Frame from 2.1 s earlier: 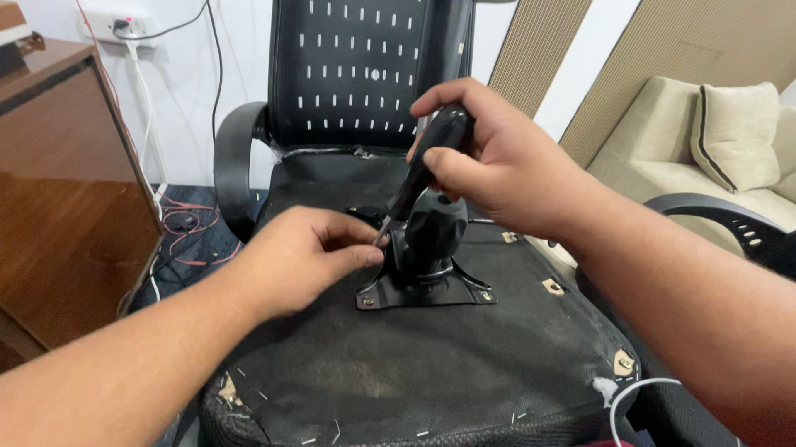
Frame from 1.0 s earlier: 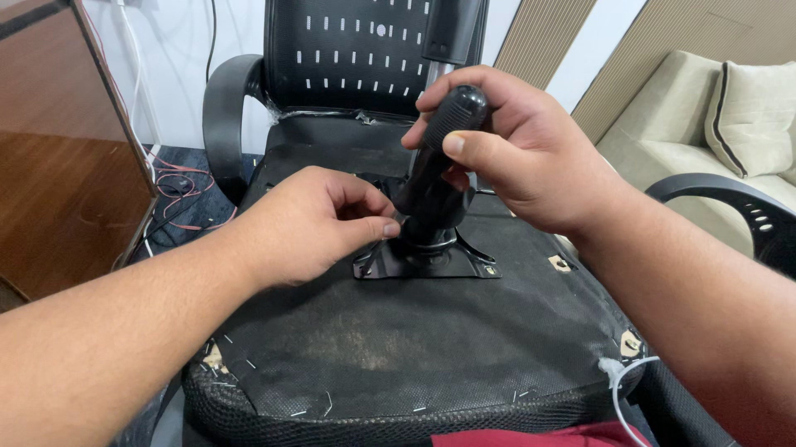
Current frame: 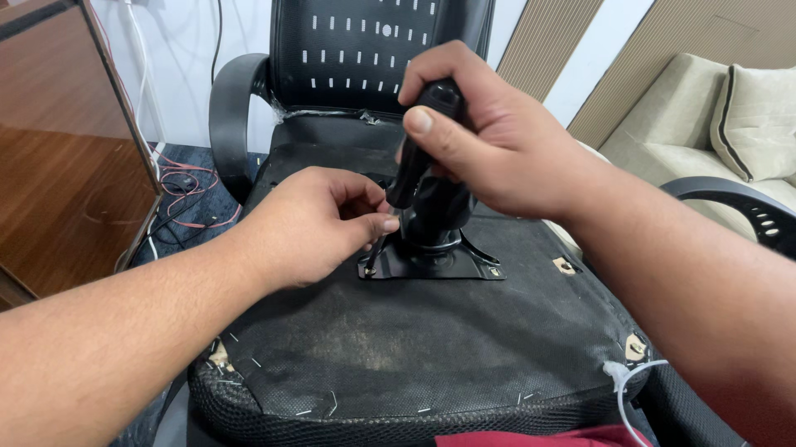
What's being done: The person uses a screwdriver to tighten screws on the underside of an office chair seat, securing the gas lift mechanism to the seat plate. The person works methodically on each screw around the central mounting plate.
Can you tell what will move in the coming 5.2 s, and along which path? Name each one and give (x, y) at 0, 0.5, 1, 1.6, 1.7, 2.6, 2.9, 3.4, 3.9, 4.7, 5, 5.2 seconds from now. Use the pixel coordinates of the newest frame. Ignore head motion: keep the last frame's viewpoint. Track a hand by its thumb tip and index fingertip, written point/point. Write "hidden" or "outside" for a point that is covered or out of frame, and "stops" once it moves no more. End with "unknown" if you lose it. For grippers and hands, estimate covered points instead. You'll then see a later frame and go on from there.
black-handled screwdriver: (409, 174) (387, 160) (370, 162) (376, 161) (378, 160) (373, 163) (380, 161) (379, 161) (388, 163) (381, 161) (378, 158) (388, 172)
left hand: (401, 224)/(388, 226) (387, 212)/(391, 222) (377, 205)/(402, 204) (381, 234)/(395, 249) (383, 235)/(397, 249) (373, 237)/(388, 247) (375, 239)/(387, 251) (382, 245)/(390, 254) (384, 250)/(388, 256) (384, 248)/(382, 248) stops
right hand: (414, 128)/(406, 102) (369, 112)/(377, 91) (347, 127)/(351, 103) (349, 108)/(365, 96) (348, 105)/(363, 98) (360, 120)/(359, 112) (342, 107)/(373, 102) (371, 126)/(357, 101) (390, 104)/(365, 118) (340, 44)/(377, 63) (348, 43)/(346, 64) (347, 94)/(371, 99)

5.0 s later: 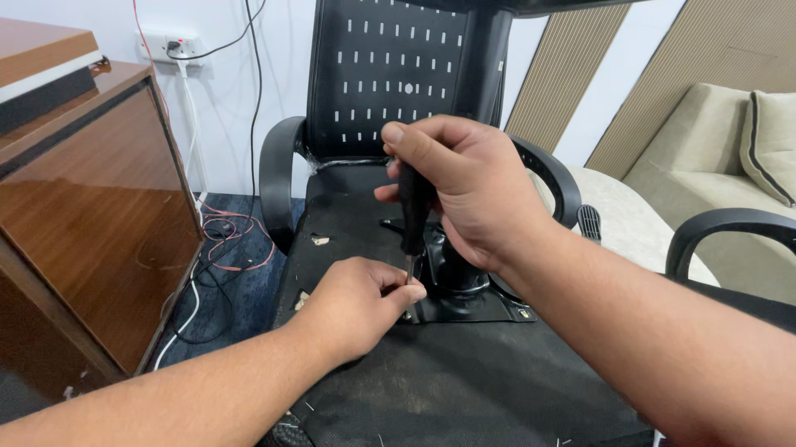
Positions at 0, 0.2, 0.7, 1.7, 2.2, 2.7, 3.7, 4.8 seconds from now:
black-handled screwdriver: (414, 214) (423, 225) (427, 217) (419, 221) (438, 225) (391, 210) (378, 195) (408, 214)
left hand: (422, 292)/(415, 294) (425, 294)/(416, 294) (424, 293)/(405, 295) (440, 312)/(416, 312) (438, 239)/(437, 209) (410, 200)/(393, 140) (389, 210)/(375, 111) (429, 148)/(401, 161)
right hand: (390, 127)/(388, 141) (389, 166)/(409, 167) (402, 143)/(429, 153) (397, 155)/(387, 141) (429, 198)/(413, 173) (499, 212)/(456, 188) (528, 273)/(499, 223) (545, 248)/(507, 225)

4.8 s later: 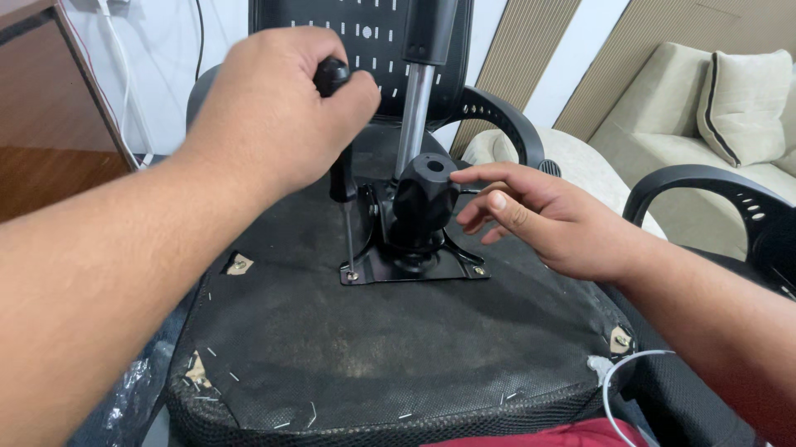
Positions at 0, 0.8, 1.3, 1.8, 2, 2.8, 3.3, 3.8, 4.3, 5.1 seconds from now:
black-handled screwdriver: (341, 168) (347, 159) (323, 165) (347, 164) (336, 161) (361, 163) (321, 173) (324, 175) (317, 170) (316, 170)
left hand: (360, 89)/(329, 106) (349, 51)/(369, 86) (343, 96)/(298, 91) (347, 48)/(358, 83) (354, 58)/(358, 79) (364, 57)/(393, 93) (345, 61)/(328, 110) (343, 71)/(333, 114) (331, 68)/(322, 104) (327, 66)/(314, 104)
right hand: (492, 203)/(454, 181) (494, 206)/(455, 211) (498, 202)/(458, 213) (503, 200)/(461, 214) (505, 198)/(461, 213) stops

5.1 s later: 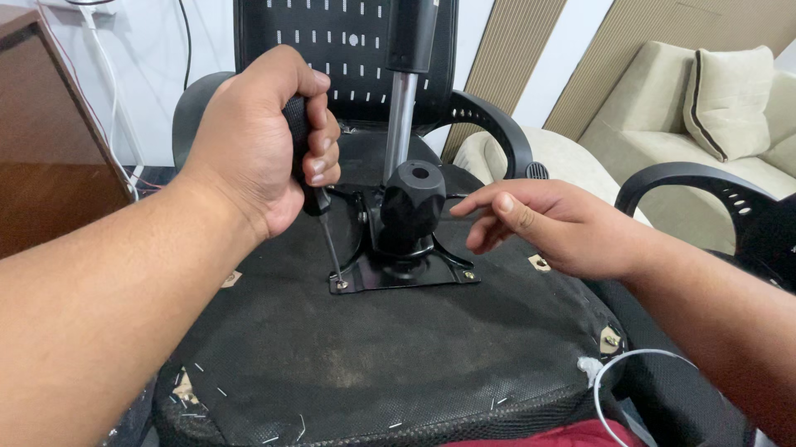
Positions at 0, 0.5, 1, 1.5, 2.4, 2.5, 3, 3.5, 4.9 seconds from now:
black-handled screwdriver: (307, 176) (331, 194) (320, 173) (339, 168) (340, 167) (341, 165) (336, 178) (348, 172) (340, 173)
left hand: (316, 74)/(304, 112) (310, 39)/(323, 109) (344, 68)/(331, 117) (338, 47)/(363, 92) (331, 49)/(367, 92) (337, 63)/(362, 91) (358, 98)/(347, 95) (339, 79)/(369, 99) (369, 116)/(315, 113)
right hand: (502, 199)/(460, 214) (501, 202)/(461, 218) (502, 200)/(461, 215) (508, 197)/(464, 214) (510, 194)/(465, 211) (512, 191)/(466, 212) (512, 195)/(466, 214) (513, 191)/(469, 210) (517, 188)/(470, 208)

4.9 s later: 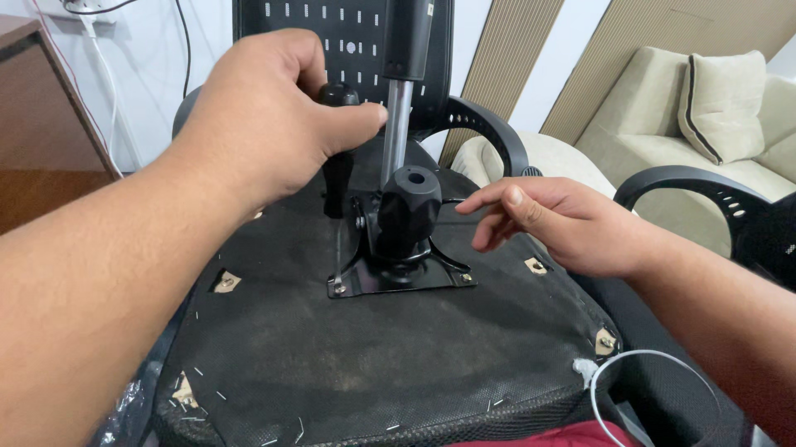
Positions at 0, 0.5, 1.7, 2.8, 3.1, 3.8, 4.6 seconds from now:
black-handled screwdriver: (337, 178) (324, 198) (317, 181) (335, 180) (332, 172) (313, 190) (356, 184)
left hand: (365, 121)/(311, 118) (357, 72)/(349, 102) (321, 73)/(329, 107) (369, 59)/(371, 91) (346, 78)/(369, 100) (325, 88)/(335, 77) (384, 85)/(393, 117)

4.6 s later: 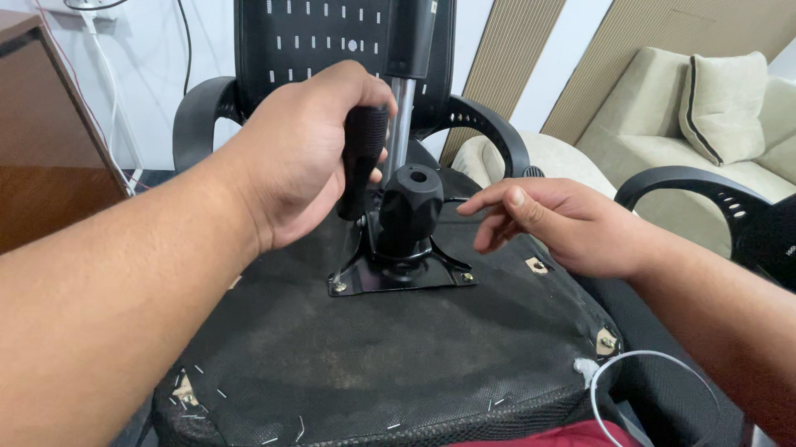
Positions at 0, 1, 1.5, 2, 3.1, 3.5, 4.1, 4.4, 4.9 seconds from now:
black-handled screwdriver: (356, 184) (310, 183) (304, 182) (302, 183) (326, 170) (317, 165) (309, 184) (328, 179) (329, 187)
left hand: (383, 84)/(392, 117) (287, 14)/(305, 122) (292, 9)/(300, 124) (295, 10)/(298, 121) (310, 72)/(350, 87) (325, 80)/(335, 89) (329, 64)/(331, 82) (345, 89)/(365, 101) (347, 106)/(307, 128)

